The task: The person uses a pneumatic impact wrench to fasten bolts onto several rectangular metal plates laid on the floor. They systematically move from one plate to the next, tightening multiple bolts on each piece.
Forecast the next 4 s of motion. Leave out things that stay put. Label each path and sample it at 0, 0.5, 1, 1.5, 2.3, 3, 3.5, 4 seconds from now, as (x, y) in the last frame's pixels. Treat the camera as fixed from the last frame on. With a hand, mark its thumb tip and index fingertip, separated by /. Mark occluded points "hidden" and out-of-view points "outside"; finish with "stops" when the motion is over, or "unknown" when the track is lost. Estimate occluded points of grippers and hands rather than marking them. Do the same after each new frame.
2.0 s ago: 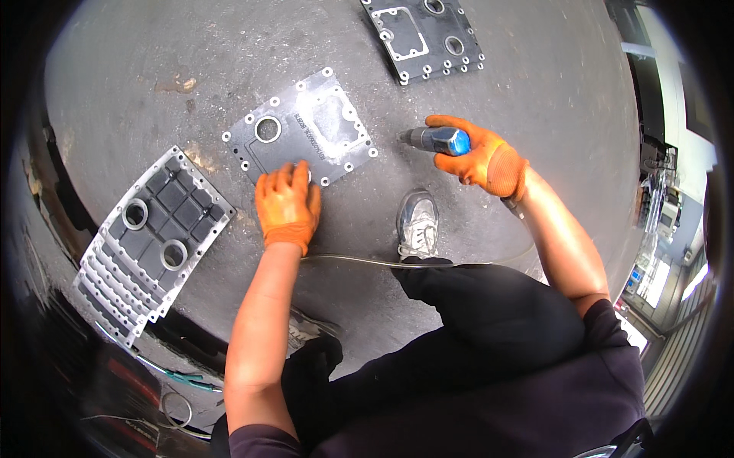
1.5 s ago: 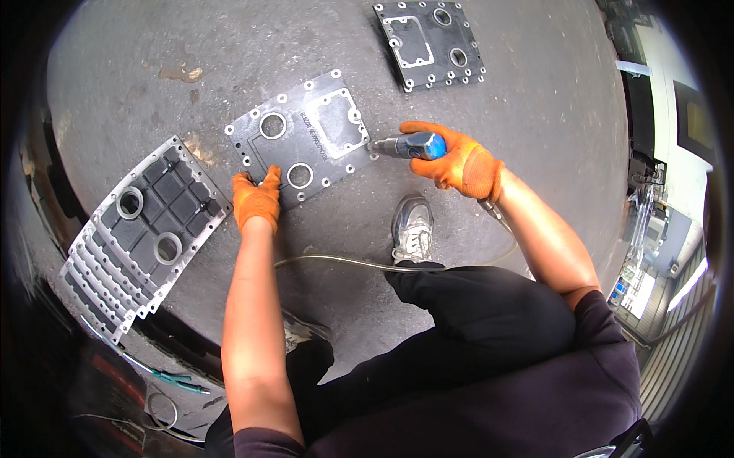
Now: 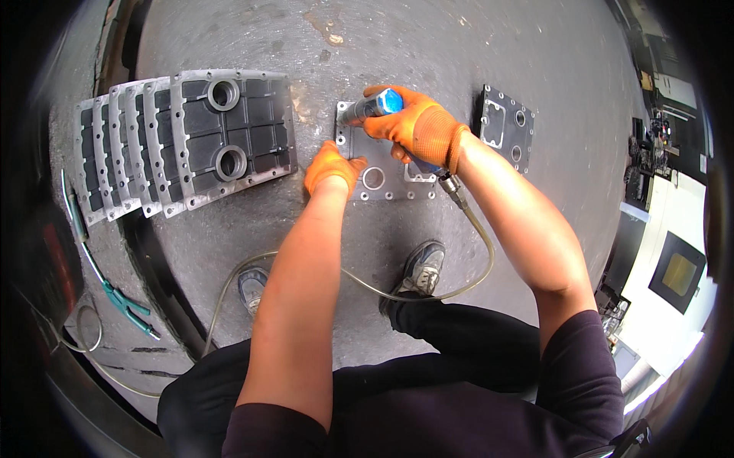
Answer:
blue and gray pneumatic wrench: (376, 106) (372, 106) (383, 112) (365, 117) (482, 261) (462, 275) (464, 270) (465, 267)
gray metal plate with two round openings: (384, 155) (386, 156) (384, 155) (386, 160) (426, 156) (514, 127) stops
left hand: (361, 161)/(335, 151) (364, 164)/(337, 153) (365, 161)/(338, 152) (363, 162)/(337, 151) (395, 160)/(381, 170) (494, 104)/(481, 104) (262, 101)/(263, 62) (203, 156)/(224, 90)
right hand: (367, 124)/(366, 102) (368, 131)/(365, 104) (375, 137)/(375, 108) (359, 143)/(356, 110) (477, 271)/(483, 253) (460, 281)/(466, 263) stops

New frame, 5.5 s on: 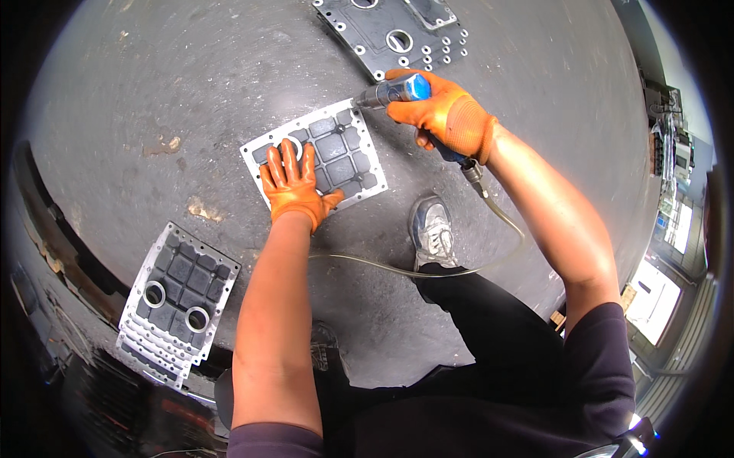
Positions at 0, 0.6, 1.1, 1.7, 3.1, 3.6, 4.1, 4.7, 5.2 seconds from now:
blue and gray pneumatic wrench: (400, 90) (377, 74) (400, 103) (390, 104) (406, 131) (387, 140) (412, 156) (406, 160) (405, 156)
right hand: (392, 112)/(389, 84) (369, 97)/(374, 84) (390, 117)/(392, 100) (381, 122)/(383, 100) (394, 149)/(398, 126) (386, 163)/(379, 131) (406, 179)/(401, 147) (402, 184)/(397, 153) (400, 176)/(397, 157)

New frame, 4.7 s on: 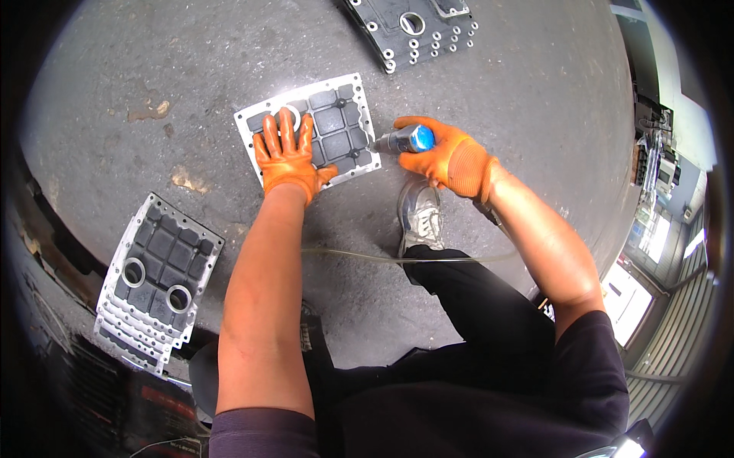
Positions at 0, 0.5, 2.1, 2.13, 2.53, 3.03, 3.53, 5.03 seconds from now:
blue and gray pneumatic wrench: (408, 140) (408, 136) (404, 190) (399, 190) (388, 193) (375, 201) (357, 201) (315, 231)
gray metal plate with two round openings: hidden (310, 133) (312, 138) (312, 138) (313, 139) (307, 152) (302, 158) (286, 168)
right hand: (404, 163)/(399, 132) (402, 155)/(399, 136) (402, 211)/(390, 168) (400, 212)/(388, 168) (387, 210)/(374, 171) (372, 221)/(357, 180) (358, 221)/(337, 183) (323, 241)/(288, 216)

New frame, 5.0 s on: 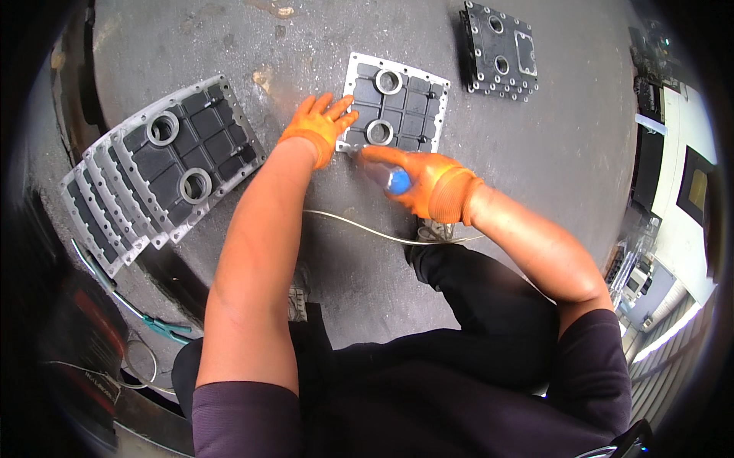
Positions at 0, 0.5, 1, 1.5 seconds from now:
blue and gray pneumatic wrench: (387, 176) (366, 168) (386, 153) (387, 121)
left hand: (328, 146)/(354, 112) (334, 136)/(353, 115) (336, 167)/(331, 168) (411, 132)/(402, 115)
right hand: (391, 188)/(366, 154) (372, 181)/(347, 150) (388, 178)/(370, 134) (383, 140)/(374, 107)

